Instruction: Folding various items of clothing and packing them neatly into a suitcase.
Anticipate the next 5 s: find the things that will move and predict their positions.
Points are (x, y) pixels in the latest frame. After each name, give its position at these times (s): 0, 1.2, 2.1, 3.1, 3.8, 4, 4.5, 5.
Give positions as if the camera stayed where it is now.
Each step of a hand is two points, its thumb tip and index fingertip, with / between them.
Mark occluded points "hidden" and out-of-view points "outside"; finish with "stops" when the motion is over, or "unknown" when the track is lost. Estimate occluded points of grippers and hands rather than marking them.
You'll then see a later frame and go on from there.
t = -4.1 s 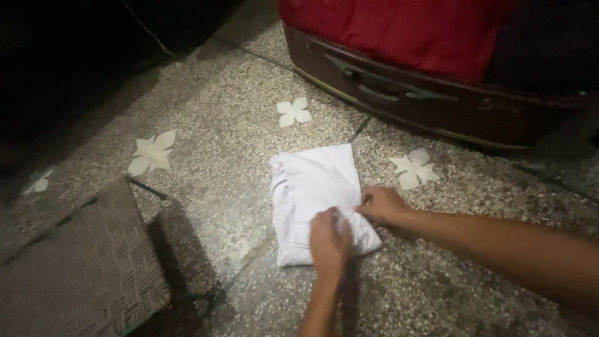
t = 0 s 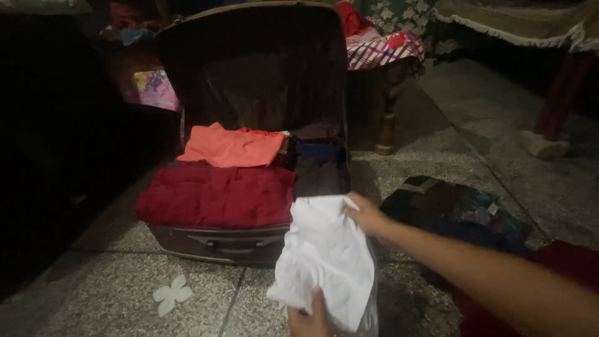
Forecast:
folded white garment: (326, 260) (317, 177) (321, 188) (316, 191) stops
navy blue trousers: (465, 239) (465, 239) (465, 239) (465, 239) (465, 239) (465, 239) (465, 239) (468, 259)
right hand: (342, 209)/(338, 207) (334, 165)/(334, 161) (316, 215)/(314, 197) (309, 194)/(316, 173) (314, 193)/(316, 174) (313, 193)/(315, 175) (343, 209)/(345, 198) (463, 256)/(456, 249)

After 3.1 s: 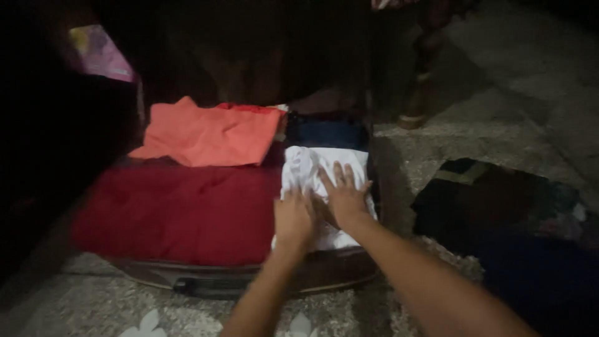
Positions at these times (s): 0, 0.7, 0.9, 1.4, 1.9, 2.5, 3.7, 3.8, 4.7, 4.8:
navy blue trousers: (540, 278) (540, 278) (540, 278) (540, 278) (550, 293) outside outside outside outside outside
left hand: (322, 200)/(313, 183) (315, 185)/(303, 167) (313, 203)/(304, 186) (332, 248)/(316, 220) (427, 301)/(423, 278) (266, 316)/(281, 303) outside outside outside outside
right hand: (314, 195)/(323, 164) (321, 195)/(322, 166) (319, 194)/(322, 167) (367, 226)/(367, 205) (530, 276)/(518, 264) (275, 298)/(291, 297) outside/(402, 325) (404, 335)/(400, 324) (489, 225)/(487, 211) (508, 232)/(505, 218)

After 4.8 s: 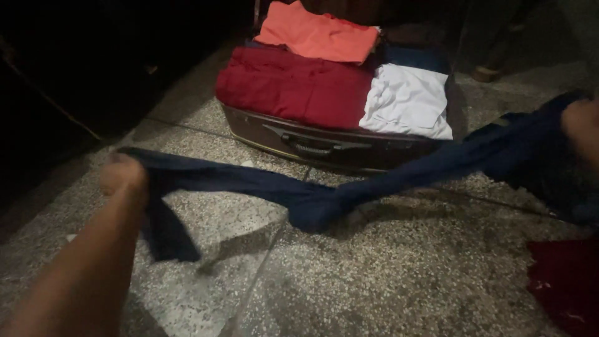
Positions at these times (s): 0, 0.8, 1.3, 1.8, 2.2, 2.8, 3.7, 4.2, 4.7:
navy blue trousers: (323, 202) (338, 210) (327, 211) stops
left hand: (122, 155)/(125, 170) (285, 164)/(285, 137) (309, 230)/(296, 201) (306, 215)/(299, 197) (315, 194)/(303, 191) (289, 194)/(280, 188) (260, 195)/(258, 186) (265, 200)/(257, 183) (270, 237)/(266, 226)
right hand: (561, 147)/(562, 141) (384, 143)/(380, 136) (355, 217)/(350, 181) (362, 200)/(361, 191) (356, 180)/(362, 185) (377, 204)/(379, 205) (393, 189)/(392, 186) (391, 164)/(397, 163) (379, 198)/(389, 185)

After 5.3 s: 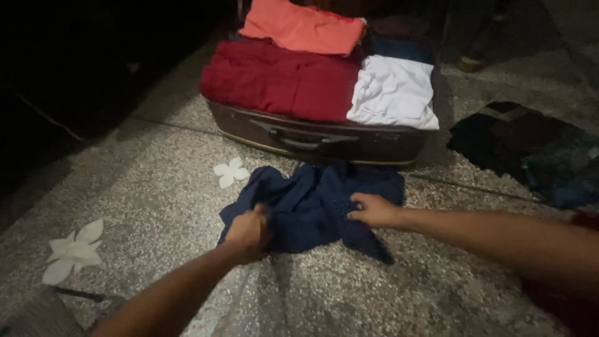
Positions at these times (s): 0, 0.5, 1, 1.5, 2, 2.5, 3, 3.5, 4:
navy blue trousers: (314, 208) (313, 214) (318, 218) (298, 221) (308, 210) (322, 236) (323, 230) (325, 229) (333, 196)
left hand: (267, 234)/(264, 229) (315, 203)/(311, 200) (290, 223)/(301, 219) (182, 170)/(196, 175) (151, 145)/(153, 156) (199, 191)/(203, 197) (149, 210)/(154, 203) (146, 217)/(145, 210) (134, 185)/(133, 181)
right hand: (349, 216)/(350, 199) (320, 214)/(322, 201) (329, 218)/(323, 217) (365, 228)/(369, 224) (442, 191)/(449, 188) (356, 232)/(336, 212) (425, 184)/(423, 176) (410, 195)/(399, 189) (431, 155)/(424, 144)

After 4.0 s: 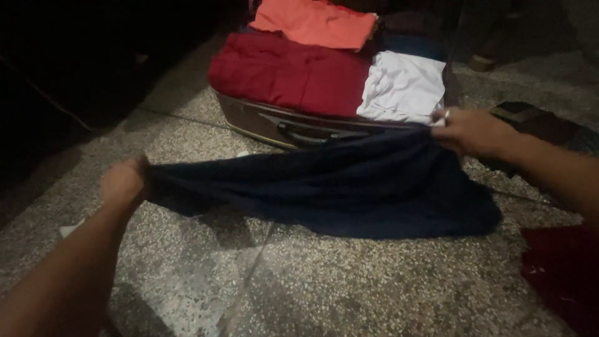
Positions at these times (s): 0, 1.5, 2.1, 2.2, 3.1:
navy blue trousers: (342, 187) (350, 196) (357, 193) (356, 193) (356, 198)
left hand: (146, 172)/(145, 168) (196, 187)/(184, 188) (283, 203)/(283, 187) (295, 209)/(298, 190) (249, 202)/(250, 188)
right hand: (441, 149)/(434, 138) (446, 129)/(447, 125) (439, 140)/(436, 137) (437, 142)/(434, 139) (450, 141)/(444, 136)

